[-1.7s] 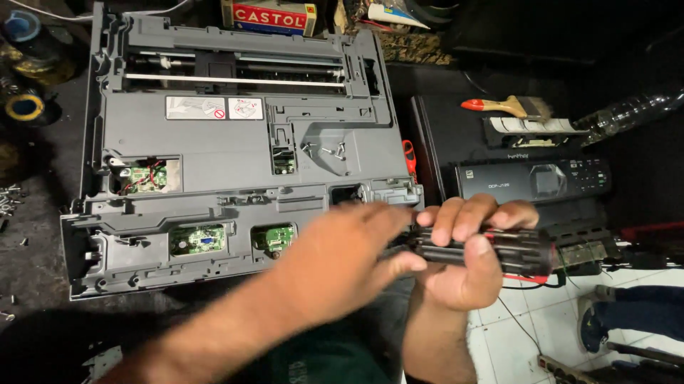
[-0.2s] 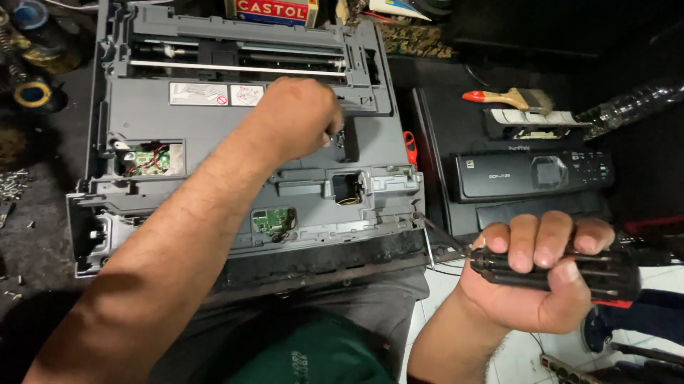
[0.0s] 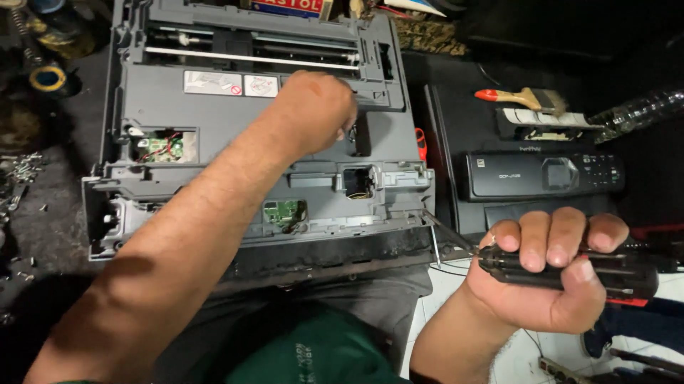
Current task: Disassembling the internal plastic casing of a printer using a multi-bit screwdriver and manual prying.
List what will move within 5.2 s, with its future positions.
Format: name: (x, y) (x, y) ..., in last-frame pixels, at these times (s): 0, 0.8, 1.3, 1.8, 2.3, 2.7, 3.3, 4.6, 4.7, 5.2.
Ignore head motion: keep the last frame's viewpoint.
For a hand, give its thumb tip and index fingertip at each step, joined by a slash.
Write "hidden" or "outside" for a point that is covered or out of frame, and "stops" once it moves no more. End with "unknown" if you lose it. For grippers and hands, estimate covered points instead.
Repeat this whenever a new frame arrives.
black and red multi-bit screwdriver: (564, 273) (441, 248) (399, 248) (294, 222) (253, 189) (247, 180) (110, 231) (154, 159) (159, 159) (145, 159)
small silver screw: hidden (19, 254) (67, 224) (173, 243) (176, 233) (181, 230) hidden hidden hidden hidden
left hand: (332, 122)/(335, 133) (7, 260)/(41, 237) (53, 231)/(85, 219) (176, 244)/(168, 212) (180, 230)/(168, 225) (184, 229)/(175, 223) (191, 222)/(182, 215) (147, 240)/(153, 224) (148, 241)/(156, 226) (141, 245)/(147, 227)
right hand: (577, 263)/(597, 247) (455, 238)/(440, 214) (412, 238)/(398, 216) (319, 200)/(289, 164) (274, 165)/(235, 129) (264, 161)/(228, 128) (53, 237)/(83, 183) outside outside outside

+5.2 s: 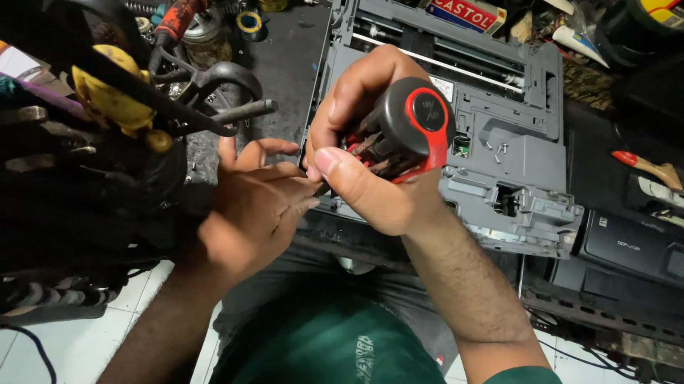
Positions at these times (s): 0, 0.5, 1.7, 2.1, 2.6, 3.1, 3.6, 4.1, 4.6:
black and red multi-bit screwdriver: (395, 133) (382, 133) (341, 163) (327, 160) (330, 148) (336, 145) (352, 129) (358, 139) (344, 158)
left hand: (312, 200)/(323, 186) (315, 202)/(320, 188) (335, 188)/(337, 159) (330, 206)/(354, 164) (333, 177)/(338, 164) (353, 191)/(363, 137) (353, 186)/(362, 102) (346, 194)/(353, 174) (356, 192)/(353, 161)
right hand: (319, 144)/(344, 116) (306, 150)/(328, 118) (299, 181)/(287, 120) (294, 186)/(266, 88) (256, 185)/(275, 53) (302, 194)/(307, 101) (309, 206)/(342, 107) (299, 193)/(329, 103) (314, 200)/(341, 116)

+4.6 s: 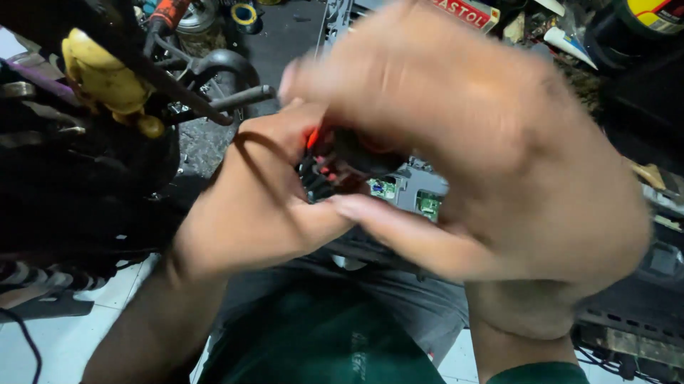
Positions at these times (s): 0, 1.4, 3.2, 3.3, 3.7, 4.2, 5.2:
black and red multi-bit screwdriver: (347, 155) (358, 129) (334, 163) (336, 164) (322, 168) (313, 171) (540, 176)
left hand: (358, 189)/(355, 158) (339, 187)/(340, 155) (338, 188)/(332, 181) (314, 171)/(305, 167) (347, 211)/(338, 207) (335, 211)/(310, 207) (408, 204)/(445, 167)
right hand: (320, 196)/(346, 113) (314, 175)/(331, 103) (326, 178)/(327, 111) (332, 179)/(333, 114) (329, 198)/(326, 135) (305, 209)/(315, 142) (535, 211)/(610, 129)

